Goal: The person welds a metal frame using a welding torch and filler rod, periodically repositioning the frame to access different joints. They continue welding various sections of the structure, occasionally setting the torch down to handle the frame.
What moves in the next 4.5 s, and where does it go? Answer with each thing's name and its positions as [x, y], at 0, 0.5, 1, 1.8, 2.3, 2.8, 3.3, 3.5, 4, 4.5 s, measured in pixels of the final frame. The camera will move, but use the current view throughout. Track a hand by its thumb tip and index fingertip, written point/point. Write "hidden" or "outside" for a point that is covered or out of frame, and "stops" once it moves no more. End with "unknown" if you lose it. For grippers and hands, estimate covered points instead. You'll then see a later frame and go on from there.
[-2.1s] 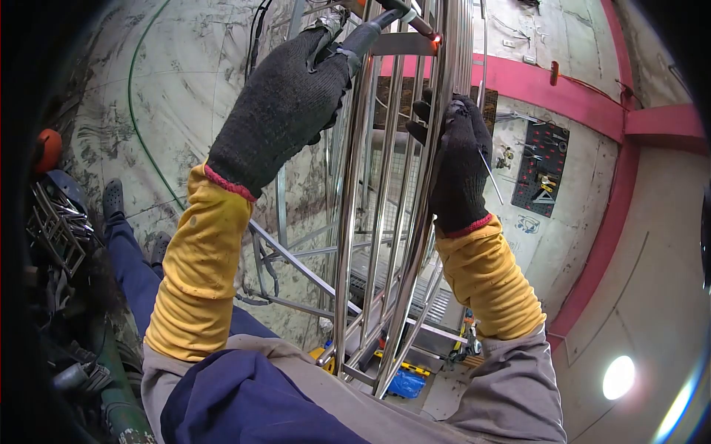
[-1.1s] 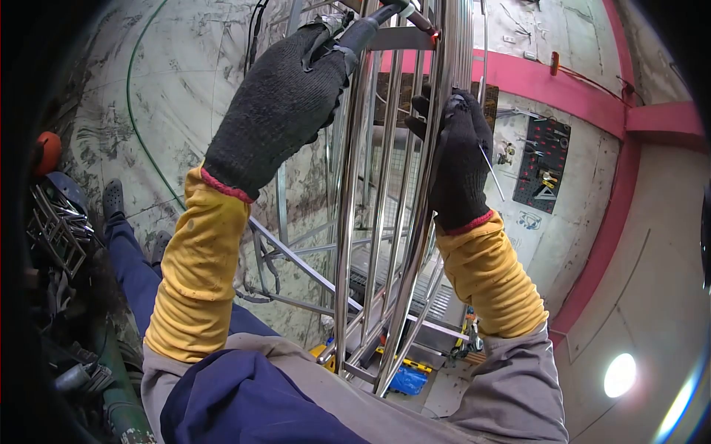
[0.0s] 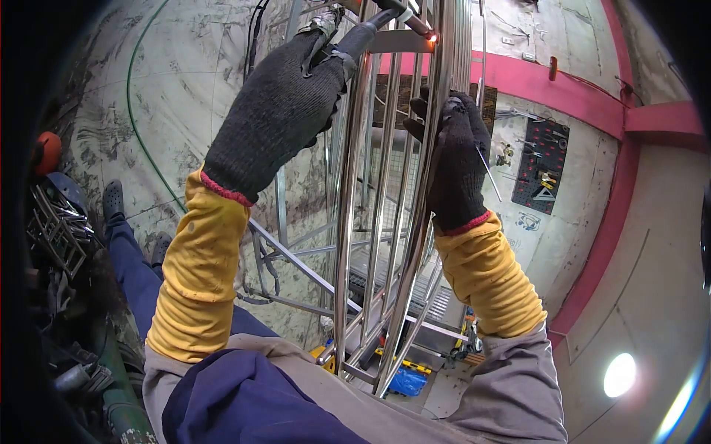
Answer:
left hand: [342, 55]/[330, 73] [342, 58]/[340, 60] [339, 60]/[333, 69] [344, 58]/[342, 57] [341, 59]/[333, 71] [345, 57]/[334, 70] [341, 60]/[337, 70] [338, 60]/[331, 75] [339, 62]/[338, 73] [340, 64]/[337, 71]

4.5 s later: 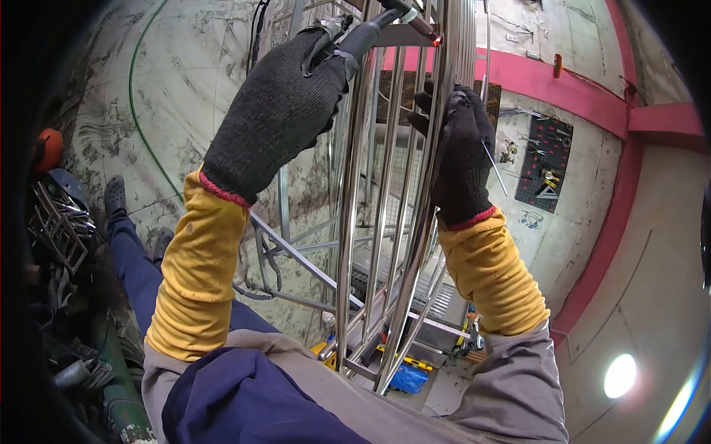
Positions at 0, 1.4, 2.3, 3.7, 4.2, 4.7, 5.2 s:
black TIG welding torch: [361, 37] [359, 38] [360, 39] [360, 40] [332, 38] [154, 185] [167, 159]
thin metal filler rod: [488, 153] [487, 152] [487, 152] [487, 151] [490, 154] [491, 144] [483, 131]
left hand: [344, 57]/[341, 65] [344, 55]/[333, 69] [343, 56]/[330, 75] [340, 58]/[329, 73] [327, 63]/[323, 65] [160, 202]/[163, 201] [163, 176]/[159, 174]
right hand: [460, 97]/[442, 86] [461, 97]/[441, 85] [459, 96]/[441, 84] [461, 93]/[442, 85] [462, 95]/[434, 86] [472, 98]/[426, 102] [467, 102]/[415, 114]

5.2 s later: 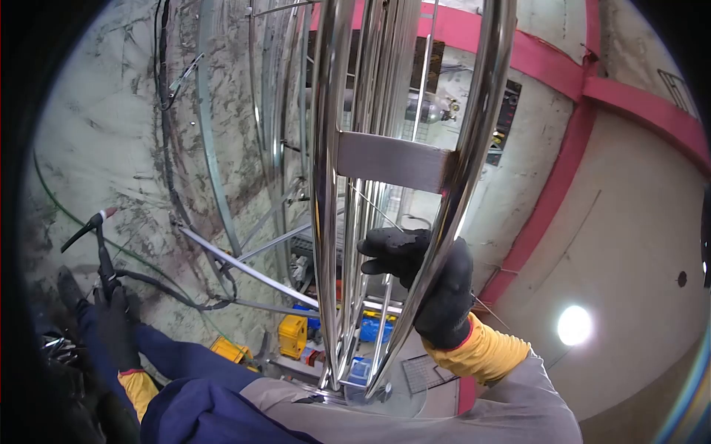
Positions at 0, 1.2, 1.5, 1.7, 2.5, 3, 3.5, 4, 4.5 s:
black TIG welding torch: [106, 266] [425, 321] [436, 223] [429, 207] [395, 217] [401, 226] [409, 239] [393, 219] [415, 250]
thin metal filler rod: [471, 294] [382, 359] [385, 363] stops
left hand: [113, 291]/[107, 284] [398, 411]/[320, 410] [418, 301]/[363, 286] [405, 300]/[336, 258] [366, 308]/[295, 279] [378, 302]/[317, 280] [391, 301]/[322, 284] [365, 280]/[319, 265] [396, 307]/[333, 303]
right hand: [458, 240]/[391, 236] [377, 339]/[367, 331] [385, 342]/[378, 333] [386, 341]/[383, 333] [381, 341]/[379, 329] stops

